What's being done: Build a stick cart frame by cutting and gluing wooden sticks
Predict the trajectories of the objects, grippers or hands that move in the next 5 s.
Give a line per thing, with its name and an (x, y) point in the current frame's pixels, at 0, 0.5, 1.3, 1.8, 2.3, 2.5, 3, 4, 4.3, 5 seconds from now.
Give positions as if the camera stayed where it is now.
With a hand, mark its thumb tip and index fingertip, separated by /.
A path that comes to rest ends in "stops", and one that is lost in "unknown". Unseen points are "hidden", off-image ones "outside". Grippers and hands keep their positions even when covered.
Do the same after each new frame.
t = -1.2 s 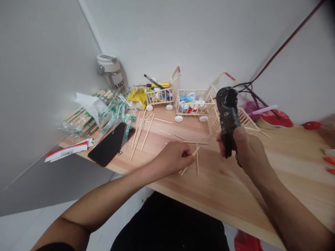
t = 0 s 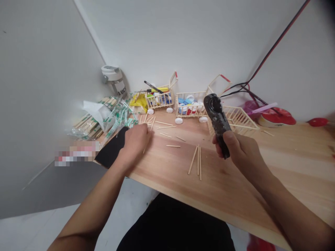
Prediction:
black cutting pliers: (218, 123) (216, 121) (243, 119) (240, 120) (234, 121) (236, 120) (233, 121) (217, 129) (224, 123) (233, 120)
short wooden stick: (193, 160) (193, 160) (194, 156) (189, 150) (202, 158) (202, 159) (188, 139) (203, 159) (206, 157) (208, 154)
wooden stick: (149, 135) (153, 126) (214, 146) (212, 147) (209, 147) (209, 147) (195, 126) (206, 152) (209, 148) (213, 143)
left hand: (150, 131)/(148, 134) (152, 133)/(151, 136) (193, 158)/(187, 159) (183, 154)/(183, 157) (207, 160)/(201, 159) (208, 160)/(209, 161) (193, 144)/(193, 144) (214, 167)/(208, 163) (210, 171)/(209, 165) (206, 168)/(203, 170)
right hand: (224, 131)/(216, 146) (213, 133)/(209, 143) (215, 133)/(215, 140) (213, 133)/(214, 142) (210, 135)/(213, 145) (211, 135)/(213, 146) (213, 135)/(209, 133) (203, 144)/(212, 151) (206, 138)/(214, 150) (211, 134)/(215, 144)

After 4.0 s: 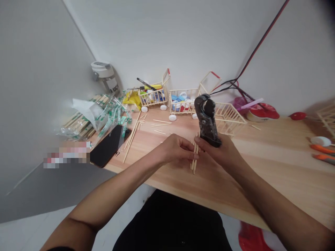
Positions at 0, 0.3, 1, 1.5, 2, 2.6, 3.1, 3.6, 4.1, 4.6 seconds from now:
black cutting pliers: (207, 124) (214, 119) (222, 115) (222, 115) (222, 115) (223, 115) (210, 122) (197, 133) (194, 138) (192, 139)
short wooden stick: (195, 153) (197, 151) (200, 149) (199, 151) (200, 153) (197, 151) (190, 153) (161, 138) (168, 146) (166, 148)
wooden stick: (197, 146) (200, 142) (204, 138) (202, 139) (203, 140) (201, 140) (194, 143) (169, 124) (177, 133) (176, 135)
left hand: (205, 160)/(200, 157) (202, 165)/(200, 159) (198, 162)/(195, 165) (200, 165)/(195, 167) (201, 168)/(197, 170) (198, 158)/(197, 160) (199, 149)/(196, 157) (170, 139)/(169, 147) (180, 146)/(175, 155) (177, 148)/(173, 154)
right hand: (194, 140)/(203, 146) (198, 133)/(205, 144) (202, 130)/(206, 139) (201, 131)/(204, 141) unknown

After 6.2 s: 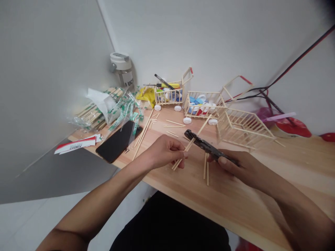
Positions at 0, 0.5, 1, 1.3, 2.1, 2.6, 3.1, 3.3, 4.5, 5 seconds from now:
black cutting pliers: (207, 146) (206, 147) (205, 148) (198, 149) (222, 131) (236, 134) (242, 131) (239, 133) (234, 133) (238, 134)
short wooden stick: (182, 154) (182, 153) (181, 155) (176, 156) (200, 157) (213, 163) (217, 157) (216, 157) (215, 157) (219, 162)
wooden stick: (192, 142) (192, 142) (191, 143) (185, 143) (207, 162) (211, 168) stops
wooden stick: (141, 141) (141, 141) (141, 141) (141, 141) (141, 141) (141, 141) (143, 136) (143, 136) (187, 164) (235, 141)
left hand: (193, 156)/(186, 163) (191, 155)/(186, 164) (188, 156)/(184, 166) (183, 157)/(179, 163) (201, 156)/(191, 161) (220, 159)/(215, 169) (140, 146)/(135, 151) (139, 148)/(135, 154) (181, 165)/(186, 165) (226, 127)/(218, 126)
right hand: (213, 158)/(214, 166) (212, 159)/(216, 167) (208, 159)/(218, 169) (201, 157)/(212, 168) (225, 142)/(229, 156) (215, 149)/(220, 159) (219, 144)/(220, 155) (218, 143)/(218, 155) (216, 145)/(215, 155) (217, 147)/(218, 155)

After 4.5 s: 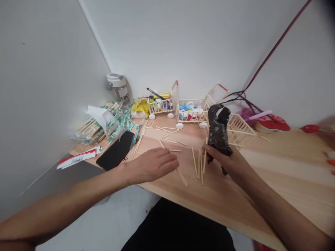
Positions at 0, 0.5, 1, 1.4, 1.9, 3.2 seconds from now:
black cutting pliers: (218, 134) (220, 134) (216, 135) (225, 132) (204, 149) (228, 131)
short wooden stick: (205, 158) (208, 161) (206, 162) (206, 154) (193, 155) (201, 159)
wooden stick: (174, 163) (204, 140) (202, 142) (210, 136) (196, 150) (208, 144)
left hand: (174, 167)/(179, 167) (208, 129)/(202, 129) (208, 130)/(202, 129) (210, 158)/(202, 146) (197, 161)/(194, 156) (201, 168)/(201, 169)
right hand: (204, 146)/(206, 155) (204, 147)/(207, 155) (201, 149)/(206, 157) (207, 145)/(213, 154) (198, 157)/(199, 156) (206, 144)/(207, 154)

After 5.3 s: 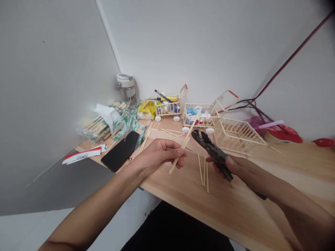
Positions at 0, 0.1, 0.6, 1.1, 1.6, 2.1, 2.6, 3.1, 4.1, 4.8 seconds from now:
black cutting pliers: (214, 153) (213, 155) (212, 158) (206, 158) (201, 158) (197, 161) (193, 162) (192, 160) (187, 156) (216, 137)
short wooden stick: (177, 159) (181, 161) (183, 161) (181, 163) (177, 166) (173, 170) (170, 172) (169, 171) (167, 170) (177, 168)
wooden stick: (186, 141) (191, 145) (194, 147) (191, 149) (187, 154) (182, 157) (177, 159) (174, 158) (172, 157) (178, 166)
left hand: (187, 151)/(184, 159) (193, 156)/(189, 163) (197, 158)/(191, 166) (194, 159)/(191, 164) (191, 162)/(185, 168) (187, 167)/(179, 173) (182, 168)/(174, 174) (181, 167)/(174, 172) (178, 163)/(171, 169) (182, 163)/(177, 169)
right hand: (223, 157)/(208, 160) (220, 162)/(206, 163) (219, 161)/(208, 171) unknown

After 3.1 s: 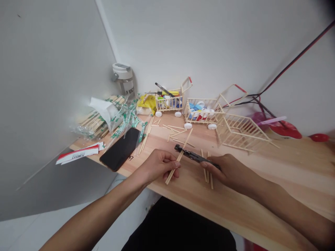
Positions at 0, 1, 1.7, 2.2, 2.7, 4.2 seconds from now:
black cutting pliers: (196, 157) (191, 153) (223, 134) (237, 137) (228, 140) (217, 143)
short wooden stick: (173, 169) (171, 168) (181, 165) (201, 164) stops
wooden stick: (180, 156) (177, 155) (183, 164) (205, 165) hidden hidden
wooden stick: (146, 137) (146, 137) (146, 137) (146, 137) (151, 128) (153, 130)
left hand: (188, 166)/(179, 170) (184, 161)/(176, 168) (188, 161)/(183, 167) (205, 155)/(197, 167) (148, 135)/(144, 137) (150, 141)/(146, 146)
right hand: (201, 162)/(210, 174) (196, 157)/(208, 168) (230, 141)/(230, 160) (250, 143)/(237, 161) (239, 146)/(232, 165) (226, 154)/(225, 168)

